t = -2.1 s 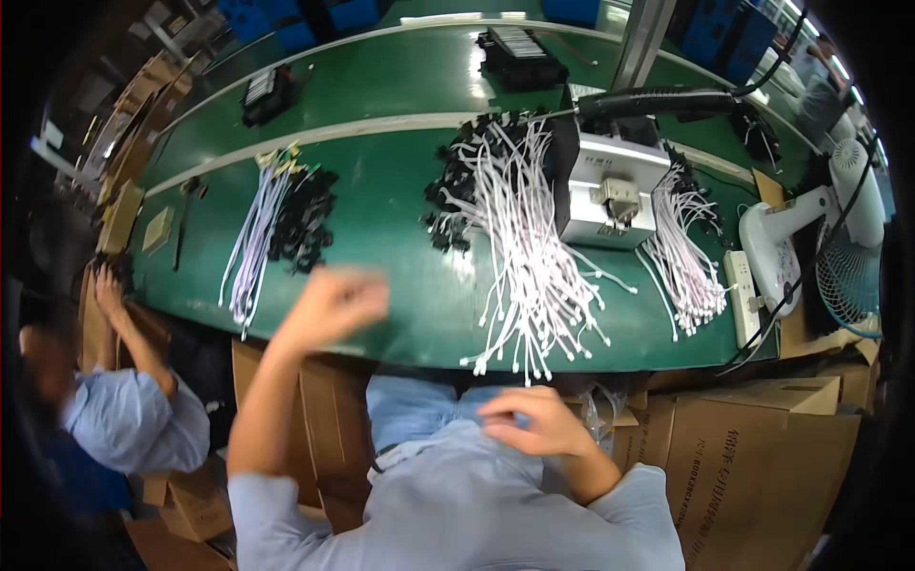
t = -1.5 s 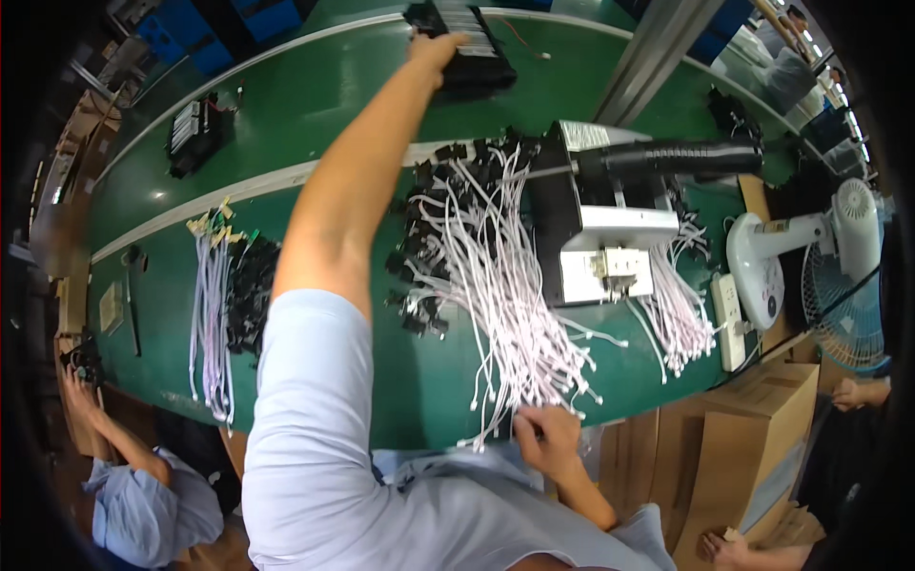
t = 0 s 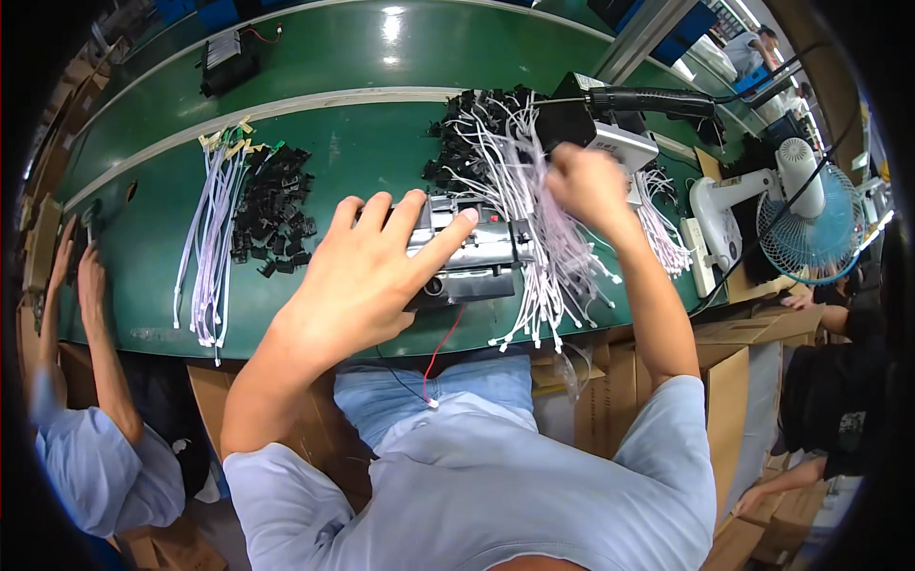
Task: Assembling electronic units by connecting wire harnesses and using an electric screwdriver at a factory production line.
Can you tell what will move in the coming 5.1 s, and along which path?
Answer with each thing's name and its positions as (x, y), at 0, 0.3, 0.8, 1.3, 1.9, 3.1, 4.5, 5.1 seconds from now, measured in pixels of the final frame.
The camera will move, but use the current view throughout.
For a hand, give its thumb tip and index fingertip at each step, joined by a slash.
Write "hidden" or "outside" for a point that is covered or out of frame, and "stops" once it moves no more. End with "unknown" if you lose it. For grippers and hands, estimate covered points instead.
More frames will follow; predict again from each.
black fan and heatsink unit: (450, 254) (459, 256) (470, 250) (507, 257) (476, 253) (460, 260) (425, 275) (424, 262)
white wire with black switch: hidden hidden hidden (556, 116) (622, 111) (478, 204) (484, 223) (480, 205)
ribbon cable with green circuit board: hidden hidden hidden hidden hidden hidden (227, 208) (173, 191)
left hand: (401, 302)/(468, 218) (414, 296)/(477, 225) (422, 294)/(483, 221) (391, 292)/(451, 210) (409, 299)/(459, 210) (419, 306)/(456, 216) (247, 158)/(254, 145) (115, 159)/(108, 152)
right hand: (559, 169)/(570, 171) (548, 161)/(560, 162) (546, 165)/(546, 160) (548, 129)/(550, 118) (647, 67)/(621, 48) (492, 227)/(489, 194) (502, 241)/(493, 205) (489, 223)/(484, 189)

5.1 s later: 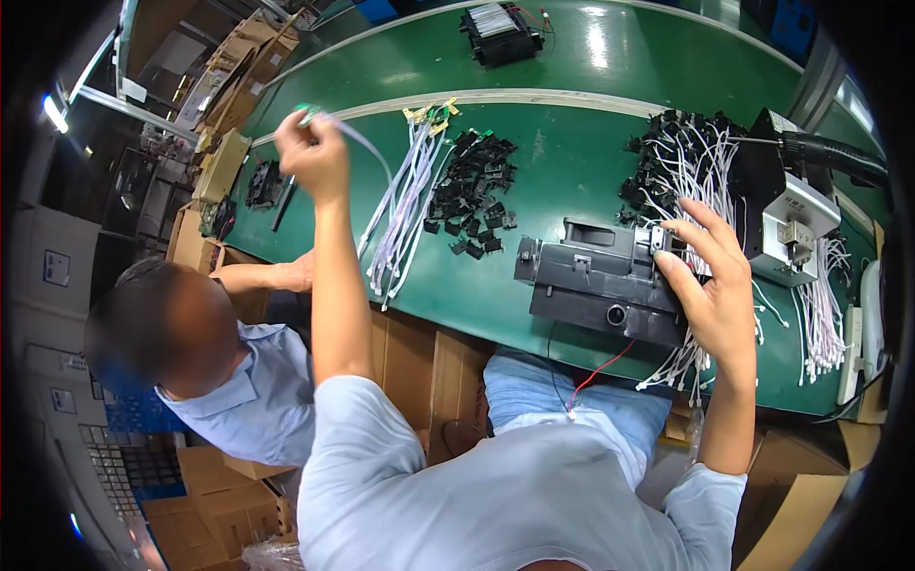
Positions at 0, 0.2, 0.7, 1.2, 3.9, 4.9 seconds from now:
black fan and heatsink unit: (600, 283) (598, 281) (604, 275) (627, 295) (647, 284) (643, 286)
black electric screwdriver: (832, 157) (832, 157) (832, 157) (832, 157) hidden (804, 148)
ribbon cable with green circuit board: (375, 154) (295, 203) (355, 411) (584, 316) (574, 311) (574, 322)
left hand: (314, 118)/(306, 111) (207, 183)/(195, 183) (237, 236)/(237, 194) (621, 267)/(630, 253) (630, 250)/(640, 240) (633, 256)/(645, 244)

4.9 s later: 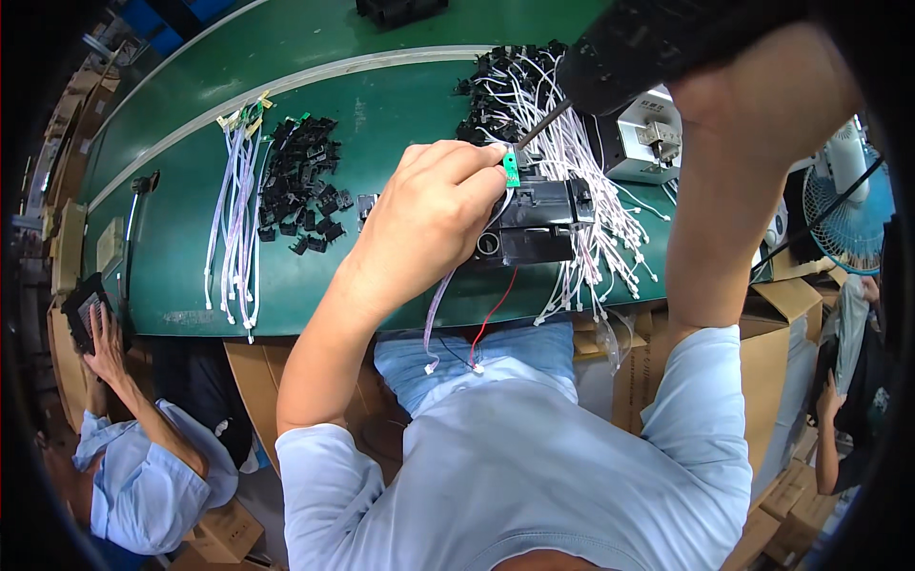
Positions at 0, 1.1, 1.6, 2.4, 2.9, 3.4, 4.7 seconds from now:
black fan and heatsink unit: (508, 221) (504, 212) (502, 217) (503, 238) (539, 240) (555, 221) (665, 80)
black electric screwdriver: (672, 40) (735, 113) (716, 83) (738, 53) (744, 44) (693, 56) (693, 56)
ribbon cable with green circuit board: (445, 283) (445, 273) (444, 278) (441, 294) (452, 271) (436, 297) (580, 13)
left hand: (487, 194)/(497, 178) (491, 185)/(494, 172) (485, 196)/(493, 177) (489, 198)/(499, 185) (488, 187)/(479, 125) (470, 244)/(510, 101) (566, 287)/(570, 233)

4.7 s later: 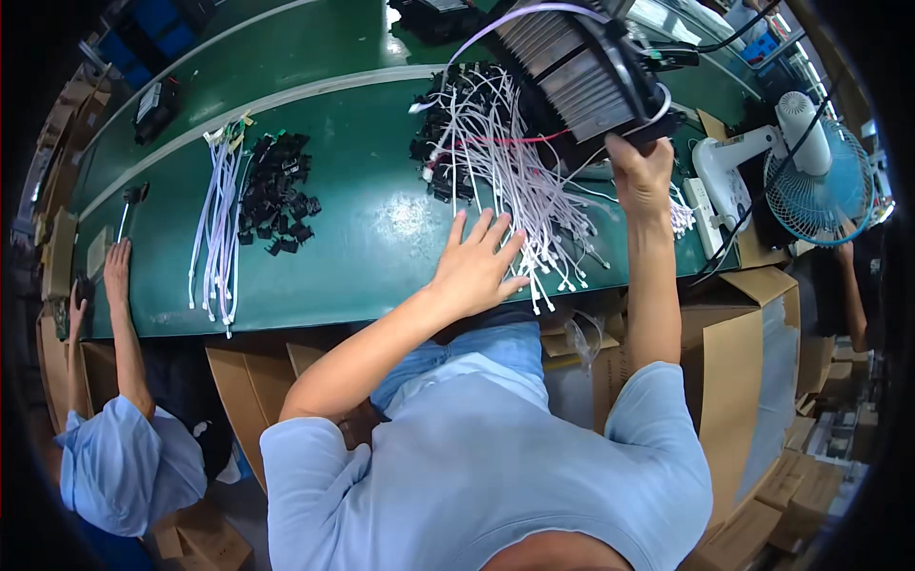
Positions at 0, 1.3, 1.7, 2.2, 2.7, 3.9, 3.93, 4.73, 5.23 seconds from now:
black fan and heatsink unit: (579, 71) (308, 35) (414, 16) stops
white wire with black switch: (650, 121) hidden (368, 41) stops
ribbon cable with green circuit board: (493, 24) (261, 42) (353, 17) stops
white wire with black switch: hidden hidden hidden hidden (645, 176) (543, 220) (535, 224) (335, 234) (335, 234)
small black plastic bracket: hidden hidden hidden hidden hidden (353, 214) (333, 214) (340, 227) (344, 238)
left hand: (521, 281)/(520, 229) (338, 231)/(337, 201) (403, 74)/(397, 72) (301, 117)/(297, 117) (278, 192)/(274, 186) (355, 226)/(351, 207) (343, 230)/(340, 209) (300, 218)/(298, 212) (347, 248)/(336, 212)
right hand: (608, 138)/(616, 103) (330, 70)/(333, 42) (452, 240)/(451, 209) (567, 164)/(567, 156) (636, 142)/(638, 140) (585, 221)/(591, 214) (556, 230)/(563, 221) (433, 272)/(439, 264) (433, 276)/(425, 247)

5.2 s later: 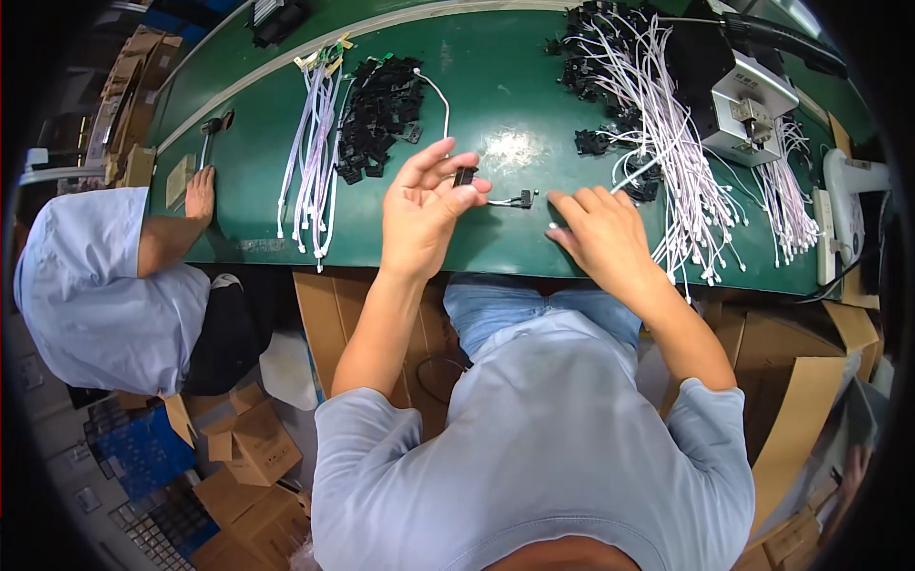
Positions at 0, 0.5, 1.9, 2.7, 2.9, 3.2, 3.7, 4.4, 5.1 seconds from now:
black fan and heatsink unit: outside outside outside outside outside outside outside (472, 48) (504, 130)
white wire with black switch: (446, 131) (448, 156) (478, 142) (496, 121) (594, 197) (669, 274) (690, 192) (750, 335) (533, 73)
small black plastic bracket: (465, 177) (478, 187) (525, 193) (589, 196) (642, 220) (662, 291) (722, 251) (813, 272) (531, 75)
left hand: (467, 190)/(456, 146) (488, 206)/(482, 179) (515, 205)/(546, 146) (555, 205)/(597, 162) (644, 137)/(664, 57) outside outside outside (522, 188)/(505, 173)
right hand: (558, 232)/(554, 199) (538, 209)/(538, 190) (552, 230)/(542, 201) (566, 196)/(573, 178) (624, 228)/(636, 220) (656, 309)/(645, 274) (726, 275)/(703, 239) (827, 303)/(803, 211) (554, 88)/(538, 47)

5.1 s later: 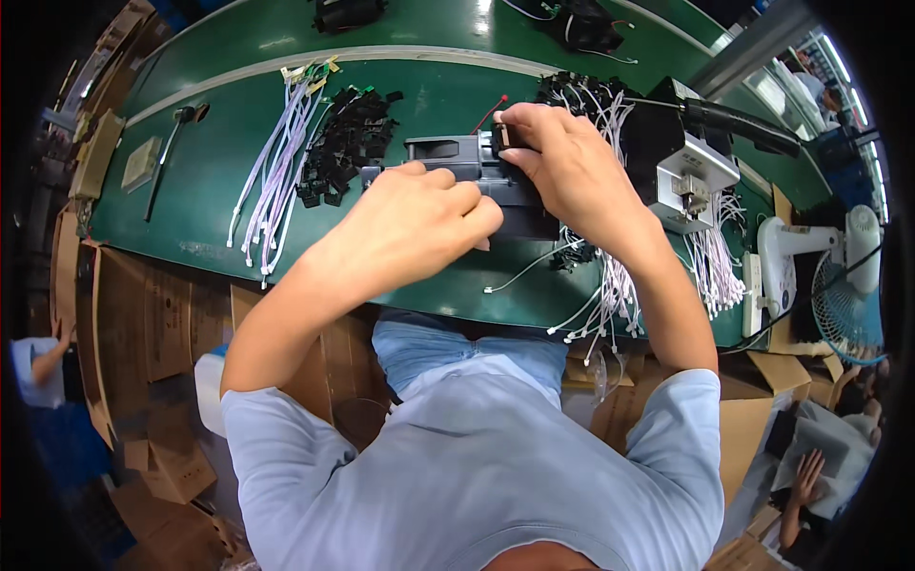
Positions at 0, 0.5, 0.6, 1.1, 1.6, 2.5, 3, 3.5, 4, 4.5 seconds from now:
black fan and heatsink unit: (472, 186) (479, 184) (475, 182) (470, 201) (472, 218) (465, 205) (456, 206) (497, 218) stops
white wire with black switch: (505, 137) (516, 137) (515, 134) (512, 147) (531, 166) (526, 160) (510, 153) (520, 156) stops
small black plastic bracket: (502, 138) (513, 137) (512, 134) (511, 146) (528, 165) (521, 158) (502, 151) (516, 154) stops
ribbon cable with green circuit board: hidden hidden hidden hidden hidden (245, 137) (80, 226) (459, 313) stops
left hand: (474, 238)/(463, 222) (484, 236)/(489, 176) (481, 237)/(496, 163) (477, 247)/(530, 155) (485, 265)/(540, 176) (229, 56)/(229, 44) (102, 120)/(95, 91) (480, 184)/(491, 174) (484, 191)/(495, 180) (486, 185)/(494, 171)
right hand: (519, 153)/(515, 115) (527, 149)/(523, 117) (527, 147)/(524, 115) (526, 159)/(516, 130) (534, 177)/(529, 148) (530, 172)/(531, 143) stops

